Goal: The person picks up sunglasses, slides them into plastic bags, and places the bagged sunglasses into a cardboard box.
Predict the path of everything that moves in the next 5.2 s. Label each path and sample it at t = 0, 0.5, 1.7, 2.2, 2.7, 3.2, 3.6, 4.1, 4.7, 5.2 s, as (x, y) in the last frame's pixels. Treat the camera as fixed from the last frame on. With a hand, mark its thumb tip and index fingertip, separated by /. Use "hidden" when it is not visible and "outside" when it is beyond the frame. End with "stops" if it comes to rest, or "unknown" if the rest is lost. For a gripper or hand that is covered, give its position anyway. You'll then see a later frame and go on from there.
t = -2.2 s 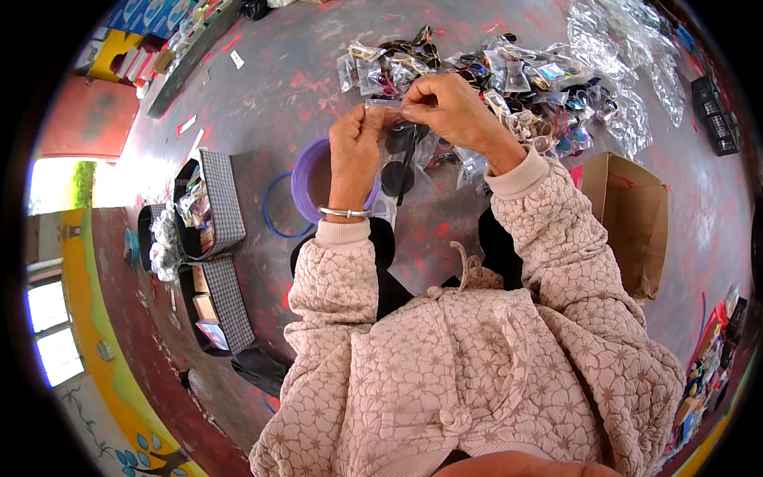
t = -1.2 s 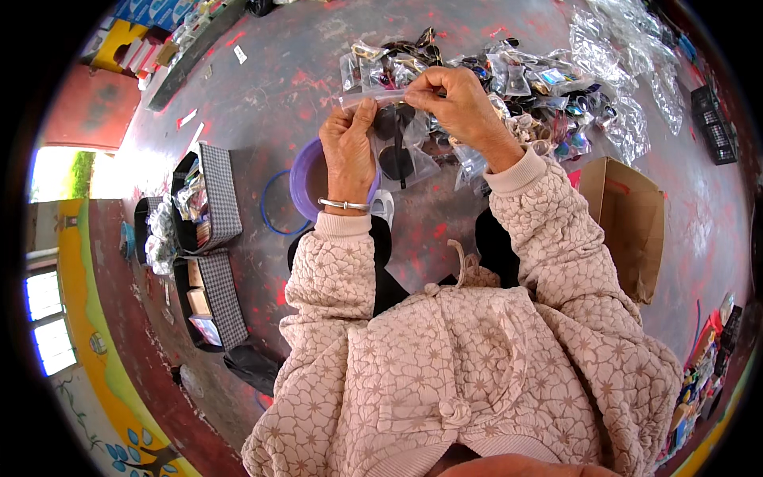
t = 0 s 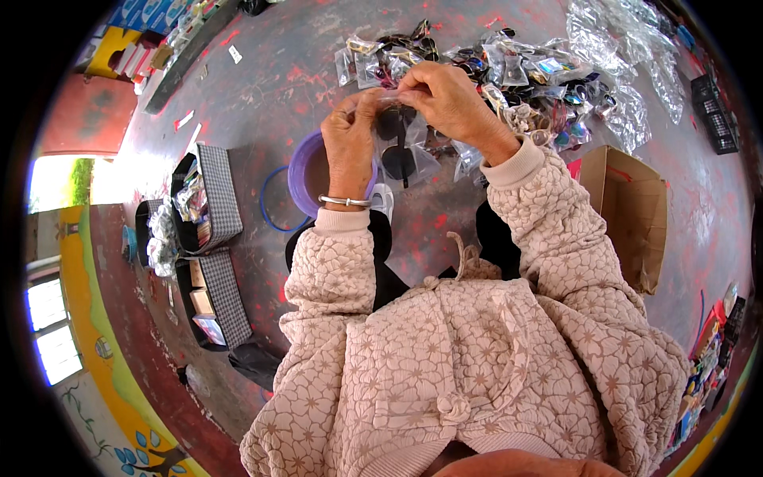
bagged gold-lens aviator sunglasses: (397, 142) (405, 153) (398, 138) (395, 138) (393, 131) (411, 131) (410, 144) (390, 56) (324, 93) (329, 92)
left hand: (378, 97)/(383, 95) (376, 98)/(379, 99) (380, 103)/(383, 103) (349, 95)/(353, 96) (347, 94)/(362, 97) (370, 100)/(372, 99) (381, 102)/(381, 103) (334, 89)/(394, 90) (323, 100)/(330, 81) (321, 105)/(321, 92)
right hand: (401, 96)/(408, 91) (407, 89)/(416, 88) (398, 100)/(402, 94) (403, 83)/(406, 85) (411, 83)/(411, 85) (404, 88)/(405, 86) (397, 94)/(408, 90) (406, 92)/(405, 89) (401, 97)/(393, 92) (387, 94)/(387, 108)

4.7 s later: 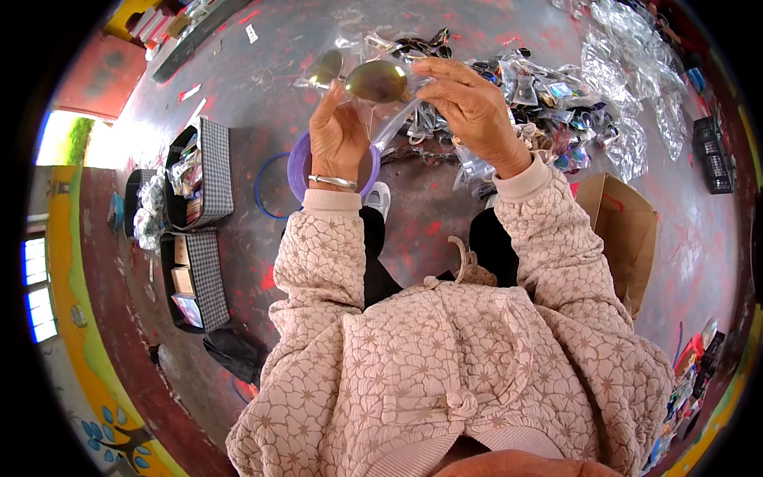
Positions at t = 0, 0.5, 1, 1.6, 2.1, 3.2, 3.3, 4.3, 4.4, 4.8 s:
bagged gold-lens aviator sunglasses: (354, 79) (356, 80) (365, 82) (386, 83) (408, 109) (438, 98) (435, 101) (528, 101) (577, 128) (615, 271)
left hand: (351, 86)/(359, 69) (346, 91)/(347, 79) (364, 89)/(352, 66) (350, 79)/(361, 66) (353, 82)/(364, 93) (374, 93)/(396, 88) (383, 98)/(404, 91) (401, 108)/(419, 89) (418, 126)/(435, 112) (399, 142)/(404, 142)
right hand: (428, 96)/(422, 90) (413, 92)/(410, 105) (441, 65)/(438, 78) (445, 60)/(432, 75) (457, 57)/(449, 79) (498, 43)/(484, 59) (489, 46)/(476, 63) (560, 97)/(548, 96) (611, 139)/(601, 133) (623, 271)/(620, 270)

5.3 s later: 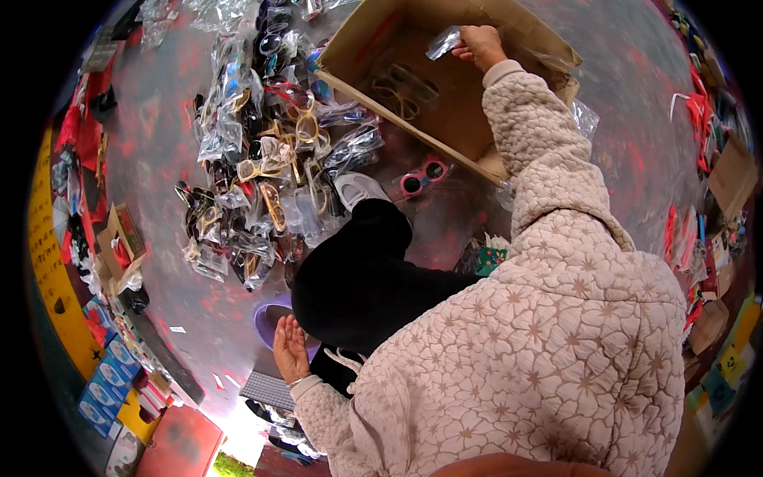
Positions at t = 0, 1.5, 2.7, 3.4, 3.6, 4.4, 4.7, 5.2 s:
bagged gold-lens aviator sunglasses: (445, 44) (411, 64) hidden hidden hidden hidden hidden hidden
small empty clear zip bag: (310, 212) (310, 212) (310, 212) (321, 219) (310, 216) (328, 142) (324, 217) (365, 292)
left hand: (279, 328)/(282, 316) (312, 318)/(314, 311) (277, 346)/(278, 351) (302, 351)/(294, 336) (301, 345)/(294, 330) (307, 344)/(302, 329) stops
right hand: (462, 32)/(458, 38) (429, 76)/(427, 65) (243, 158)/(246, 158) (316, 208)/(308, 210) (307, 199)/(304, 196) (329, 128)/(331, 131) (304, 210)/(311, 211) (307, 186)/(308, 180)

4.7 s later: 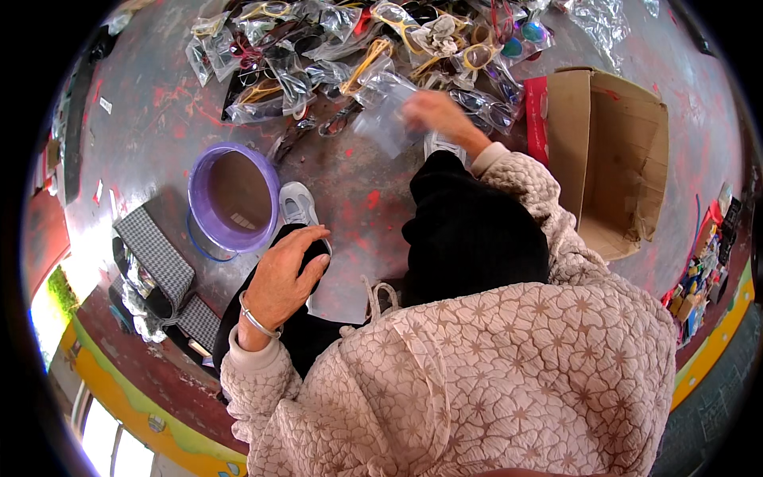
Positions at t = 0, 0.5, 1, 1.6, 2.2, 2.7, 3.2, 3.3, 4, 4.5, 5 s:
bagged grey-framed sunglasses: (393, 86) (396, 76) (281, 86) (168, 232) (180, 234) (185, 230) (191, 163) (189, 147) (244, 178) (162, 239) (136, 277)
small empty clear zip bag: (387, 124) (345, 220) stops
left hand: (323, 259)/(324, 233) (325, 259)/(327, 234) (232, 188)/(254, 152) (137, 237)/(150, 198) (167, 283)/(202, 226) (234, 291)/(236, 230) (202, 265)/(241, 220) (201, 250)/(243, 234) (172, 257)/(193, 192) (183, 243)/(189, 223) (136, 294)/(128, 249)
right hand: (406, 106)/(407, 112) (411, 87)/(415, 83) (295, 82)/(277, 103) (53, 193)/(95, 162) (91, 133)/(120, 103) unknown

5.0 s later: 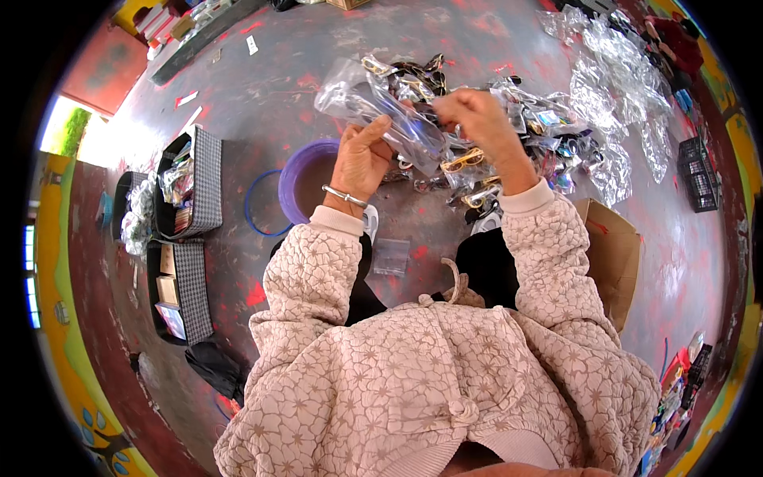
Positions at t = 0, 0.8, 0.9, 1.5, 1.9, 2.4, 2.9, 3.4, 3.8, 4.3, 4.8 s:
bagged grey-framed sunglasses: (381, 116) (357, 109) (358, 110) (369, 111) (363, 110) (364, 116) (273, 126) (330, 129) (345, 141) (364, 140) (370, 144)
left hand: (388, 117)/(399, 105) (352, 107)/(356, 95) (353, 108)/(356, 95) (362, 107)/(366, 100) (372, 111)/(370, 100) (359, 107)/(356, 95) (251, 117)/(268, 111) (318, 116)/(331, 113) (334, 125)/(348, 123) (356, 127)/(366, 130) (363, 134)/(371, 136)
right hand: (437, 107)/(440, 116) (469, 82)/(467, 101) (459, 82)/(460, 105) (439, 102)/(438, 114) (414, 113)/(409, 117) (432, 105)/(427, 116) (537, 79)/(529, 95) (579, 164)/(572, 169) (513, 170)/(515, 167) (517, 168)/(515, 168) (501, 180)/(503, 173)

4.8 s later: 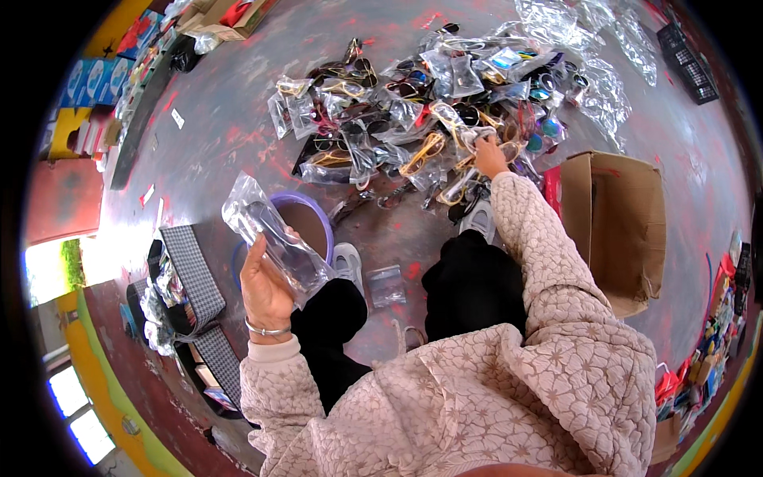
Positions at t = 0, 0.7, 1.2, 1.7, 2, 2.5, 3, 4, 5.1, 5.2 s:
bagged grey-framed sunglasses: (274, 238) (368, 233) (325, 278) (327, 283) (319, 252) (321, 265) (289, 272) (312, 264) (275, 272) (270, 271)
beige wiping cloth: (477, 140) (333, 231) (298, 181) (246, 328) (300, 220) (329, 165) (301, 261) (335, 334) (339, 320) (344, 338)
left hand: (259, 236)/(274, 224) (339, 203)/(339, 170) (317, 288)/(321, 219) (340, 289)/(325, 222) (338, 275)/(315, 203) (328, 284)/(327, 227) (291, 287)/(274, 217) (323, 285)/(316, 229) (239, 247)/(249, 226) (228, 250)/(237, 229)
right hand: (477, 154)/(477, 144) (391, 149)/(387, 136) (336, 135)/(343, 132) (295, 214)/(302, 194) (357, 116)/(365, 103) (358, 89)/(366, 77) (342, 149)/(333, 136) (307, 201)/(309, 197) (305, 195)/(324, 191) (293, 230)/(310, 218)

